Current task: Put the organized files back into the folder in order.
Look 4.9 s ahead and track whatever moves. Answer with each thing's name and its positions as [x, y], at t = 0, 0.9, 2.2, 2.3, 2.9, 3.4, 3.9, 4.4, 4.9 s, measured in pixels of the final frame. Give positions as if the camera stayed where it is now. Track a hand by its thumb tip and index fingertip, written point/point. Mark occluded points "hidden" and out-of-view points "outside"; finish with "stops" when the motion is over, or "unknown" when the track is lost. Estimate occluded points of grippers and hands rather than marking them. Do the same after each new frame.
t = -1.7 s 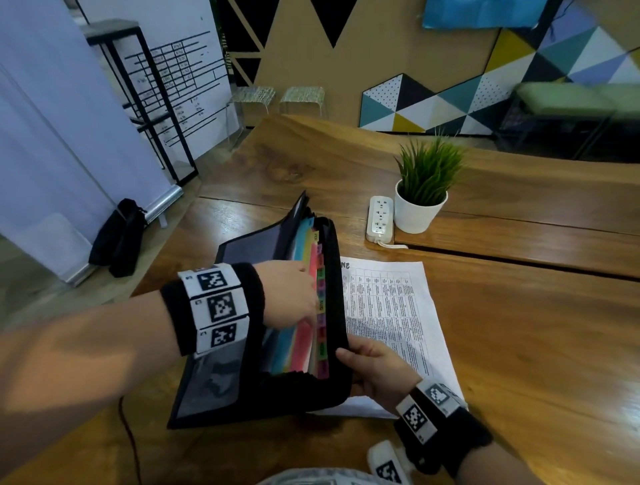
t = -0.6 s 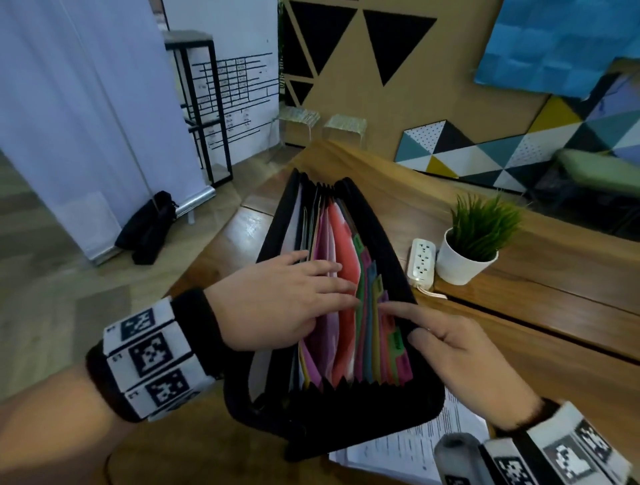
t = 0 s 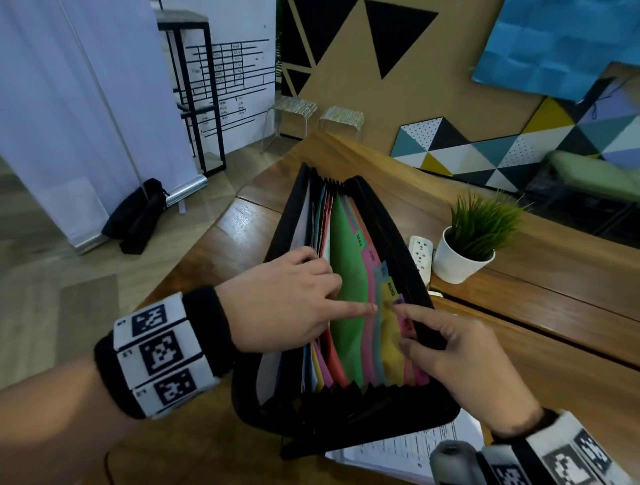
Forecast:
black accordion folder with colored dividers: [345, 315] [326, 311] [319, 324] [323, 328] [346, 351] [341, 364] [348, 361] [352, 353] [349, 330]
printed sheet labeled June: [415, 445] [415, 445] [458, 389] [473, 389] [490, 363] [455, 340] [388, 344] [359, 335] [358, 310]
left hand: [330, 312]/[369, 300] [304, 299]/[291, 203] [303, 301]/[320, 258] [308, 302]/[324, 257] [343, 325]/[358, 277] [341, 332]/[366, 289] [345, 322]/[368, 279] [343, 317]/[368, 273] [331, 297]/[352, 245]
right hand: [398, 343]/[389, 307] [465, 306]/[454, 286] [523, 409]/[525, 403] [536, 408]/[537, 404] [578, 381]/[554, 373] [506, 336]/[493, 326] [426, 350]/[428, 356] [386, 355]/[385, 362] [474, 352]/[474, 346]

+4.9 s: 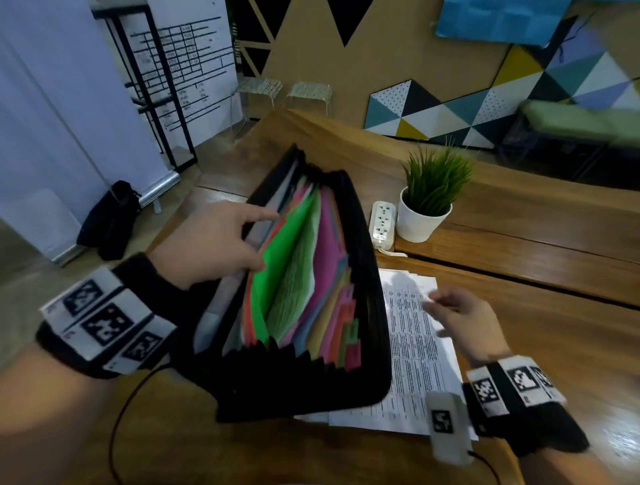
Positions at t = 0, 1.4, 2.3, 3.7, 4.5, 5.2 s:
black accordion folder with colored dividers: [290, 295] [302, 271] [256, 272] [272, 317] [271, 301] [296, 290]
printed sheet labeled June: [298, 275] [305, 250] hidden [278, 298] [269, 286] [293, 285]
printed sheets labeled July: [410, 350] [402, 366] [413, 343] [429, 342] [419, 327] [378, 273]
left hand: [266, 266]/[285, 212] [277, 253]/[300, 237] [226, 247]/[245, 217] [253, 282]/[279, 246] [240, 268]/[264, 224] [276, 259]/[332, 240]
right hand: [423, 301]/[425, 297] [435, 367]/[445, 359] [460, 365]/[463, 366] [474, 367]/[472, 323] [462, 348]/[445, 335] [354, 292]/[363, 319]

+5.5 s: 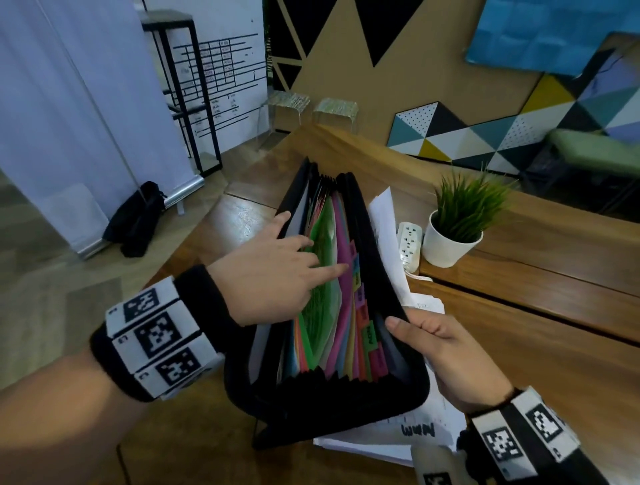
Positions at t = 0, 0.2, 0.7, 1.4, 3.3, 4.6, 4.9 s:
black accordion folder with colored dividers: [325, 305] [325, 305] [290, 305] [296, 302] hidden [291, 309] [288, 304]
printed sheet labeled June: [323, 300] [319, 303] [284, 295] [287, 297] hidden hidden hidden
printed sheets labeled July: [398, 285] [392, 284] [382, 278] [377, 275] hidden [305, 300] [308, 301]
left hand: [317, 278]/[353, 254] [320, 278]/[354, 251] [292, 243]/[310, 208] [274, 255]/[308, 263] unknown
right hand: [389, 319]/[373, 331] [379, 314]/[365, 329] [370, 315]/[357, 330] [369, 313]/[363, 334] unknown

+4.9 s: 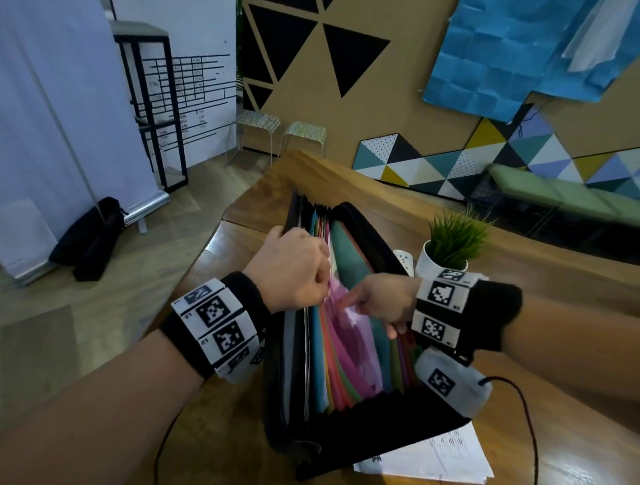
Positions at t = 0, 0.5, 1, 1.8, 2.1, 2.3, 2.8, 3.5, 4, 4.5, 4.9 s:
black accordion folder with colored dividers: [345, 340] [358, 338] [387, 351] [317, 335] [342, 336] [346, 334] [346, 335] [335, 334] [332, 336] [346, 342] [357, 347]
printed sheets labeled July: [355, 335] [357, 313] [385, 321] [331, 313] [350, 322] [349, 325] [344, 326] hidden hidden hidden hidden
printed sheet labeled August: [430, 453] [430, 453] [426, 459] [429, 388] [436, 394] [428, 394] [437, 422] [484, 375] [486, 342] [492, 262] [417, 238]
left hand: [328, 280]/[319, 290] [330, 289]/[330, 237] [366, 294]/[377, 256] [309, 288]/[313, 238] [308, 294]/[357, 270] [322, 287]/[384, 266] [316, 282]/[353, 283] [335, 293]/[318, 297] [317, 284]/[316, 284] [329, 280]/[309, 292] [334, 277]/[302, 285]
right hand: [362, 304]/[334, 305] [452, 364]/[451, 361] [437, 432]/[458, 405] [484, 406]/[475, 397] [476, 409]/[468, 401] [450, 421]/[462, 418] [468, 415]/[464, 411] [517, 420]/[519, 415] unknown

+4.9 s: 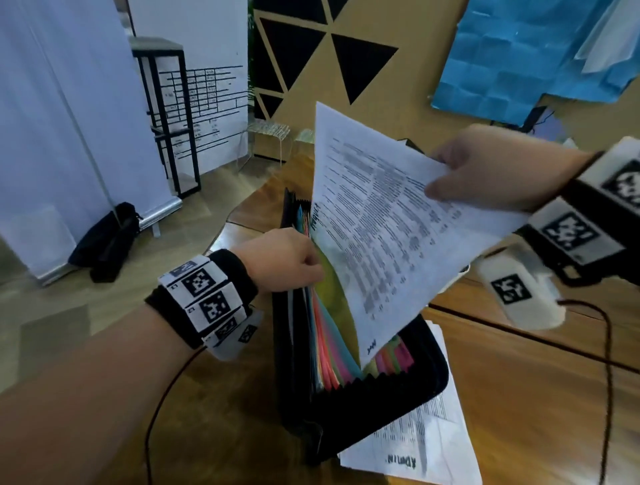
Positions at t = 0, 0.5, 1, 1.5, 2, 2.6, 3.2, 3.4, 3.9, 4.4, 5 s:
black accordion folder with colored dividers: [345, 340] [350, 338] [347, 329] [341, 321] [345, 323] [341, 326] [337, 324] [335, 323] [329, 324] [326, 324] [322, 324]
printed sheet labeled August: [390, 225] [371, 279] [350, 321] [340, 300] [344, 304] [341, 316] [339, 314] [342, 313] [335, 311] [329, 326] [330, 314]
printed sheet labeled September and Admin: [420, 425] [420, 425] [420, 425] [420, 425] [420, 425] [418, 402] [417, 408] [418, 408] [417, 406] [414, 405] [415, 399]
left hand: [322, 270]/[293, 278] [327, 266]/[302, 278] [328, 266]/[308, 281] [315, 266]/[306, 283] [324, 265]/[321, 277] [338, 274]/[357, 252] [326, 276]/[356, 257] [326, 279]/[357, 262] [315, 279]/[357, 254] [315, 289]/[343, 273] [301, 296]/[355, 261]
right hand: [431, 185]/[425, 185] [398, 254]/[410, 265] [351, 299]/[352, 307] [348, 284]/[349, 282] [425, 253]/[424, 256] [421, 422]/[454, 400] [416, 429]/[452, 397] [425, 428]/[454, 402] [427, 427]/[458, 398] [427, 431]/[456, 400] [432, 430]/[458, 405]

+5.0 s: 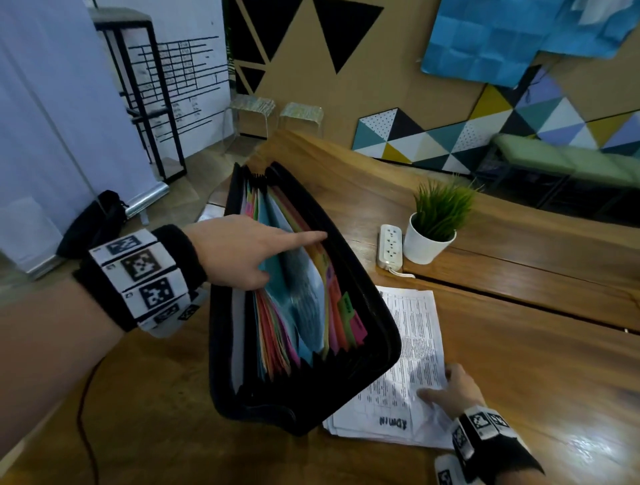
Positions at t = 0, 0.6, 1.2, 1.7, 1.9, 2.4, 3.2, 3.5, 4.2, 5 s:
black accordion folder with colored dividers: [295, 300] [304, 299] [286, 295] [282, 331] [267, 316] [277, 304] [326, 298] [315, 297] [291, 296] [334, 296]
printed sheet labeled September and Admin: [400, 368] [404, 371] [412, 369] [399, 358] [400, 358] [413, 392] [413, 392] [413, 392] [398, 359] [413, 361]
left hand: [272, 273]/[326, 234] [292, 267]/[320, 242] [278, 267]/[276, 270] [271, 292]/[274, 284] [289, 268]/[288, 261] [317, 244]/[331, 248] [247, 234]/[299, 261] [218, 239]/[290, 262] [240, 257]/[276, 281] [324, 260]/[293, 270]
right hand: [417, 396]/[444, 372] [415, 396]/[442, 373] [460, 388]/[462, 377] [427, 383]/[447, 374] [430, 343]/[453, 323] [360, 282]/[346, 293] [418, 290]/[402, 292] [420, 289]/[404, 291] [418, 362]/[457, 343] [448, 352]/[461, 342]

